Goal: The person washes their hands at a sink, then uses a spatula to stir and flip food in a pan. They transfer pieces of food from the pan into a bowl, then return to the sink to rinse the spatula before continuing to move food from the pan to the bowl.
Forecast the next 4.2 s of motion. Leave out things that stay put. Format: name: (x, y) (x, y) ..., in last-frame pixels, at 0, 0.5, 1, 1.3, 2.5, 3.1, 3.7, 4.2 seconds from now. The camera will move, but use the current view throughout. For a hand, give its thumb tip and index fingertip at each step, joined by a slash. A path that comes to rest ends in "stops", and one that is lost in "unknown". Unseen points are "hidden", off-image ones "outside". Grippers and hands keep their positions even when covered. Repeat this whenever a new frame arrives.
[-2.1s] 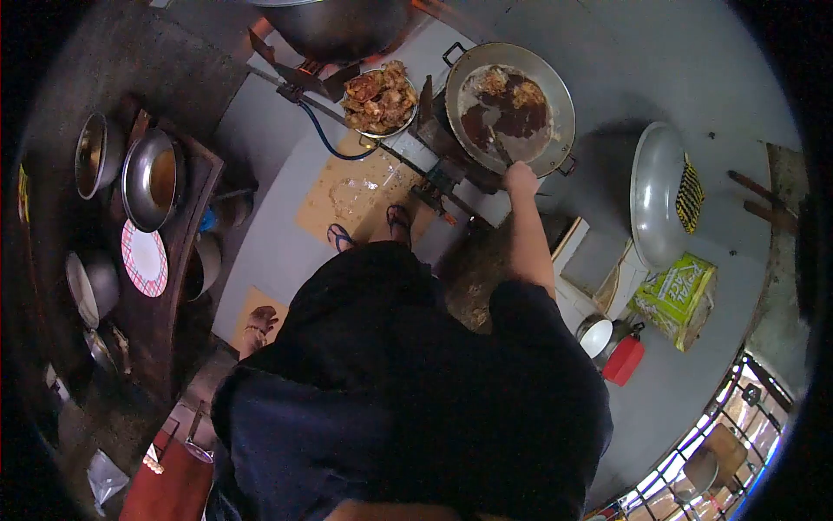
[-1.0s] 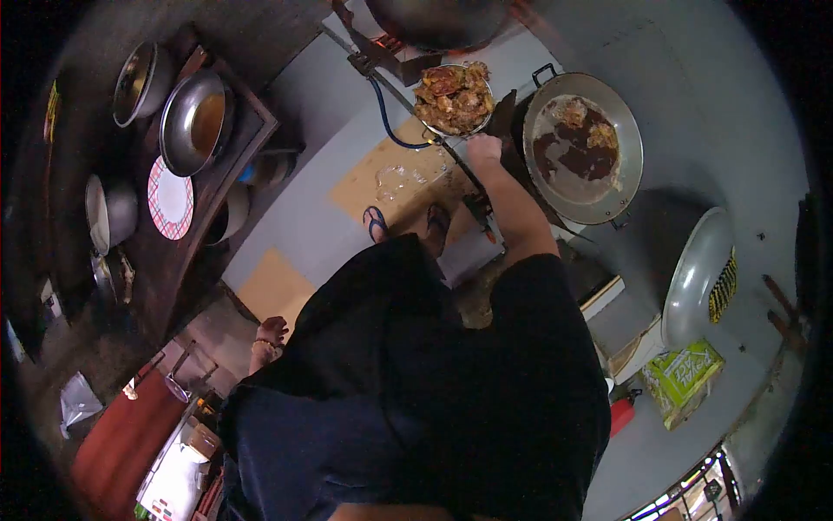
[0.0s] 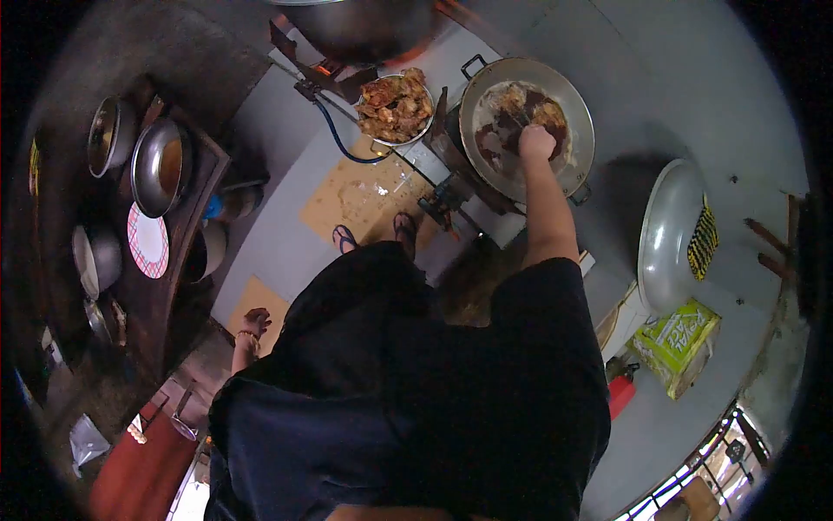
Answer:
metal tongs: (519, 119) (532, 130) (524, 125) (446, 105) (519, 110) (546, 136) (548, 147) (538, 141)
pale fried chicken piece: (512, 99) (514, 106) (501, 75) (421, 64) hidden hidden hidden hidden
golden fried chicken piece: (548, 115) (548, 115) (548, 115) (548, 115) (548, 115) (548, 115) (540, 114) (529, 86)
left hand: (263, 308)/(266, 306) (269, 317)/(271, 314) (266, 307)/(270, 307) (261, 313)/(268, 312) (268, 308)/(271, 304) (273, 294)/(275, 290) (272, 304)/(274, 300) (270, 314)/(272, 311)
right hand: (531, 131)/(535, 127) (549, 150)/(550, 151) (531, 156)/(529, 156) (458, 132)/(459, 129) (511, 131)/(519, 138) (540, 152)/(544, 154) (547, 154)/(543, 161) (540, 163)/(532, 168)

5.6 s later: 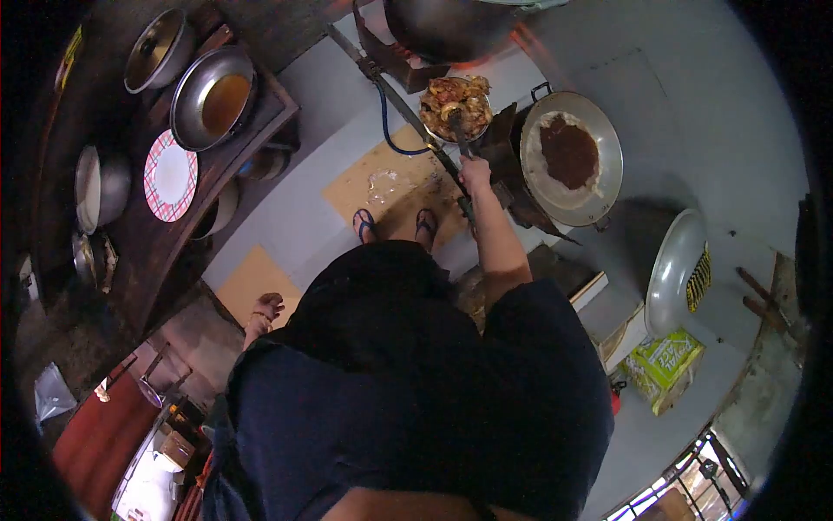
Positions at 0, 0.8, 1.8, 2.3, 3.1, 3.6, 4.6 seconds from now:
metal tongs: (462, 138) (432, 128) (466, 123) (553, 145) (559, 140) (569, 130) (474, 119)
left hand: (276, 294)/(280, 291) (270, 292)/(276, 291) (270, 286)/(272, 286) (285, 277)/(287, 275) (311, 274)/(312, 272) (301, 272)/(305, 269) (302, 316)/(303, 313)
right hand: (462, 154)/(462, 161) (435, 144)/(432, 156) (465, 143)/(470, 151) (548, 163)/(551, 169) (558, 154)/(558, 155) (568, 151)/(569, 154) (468, 132)/(482, 125)

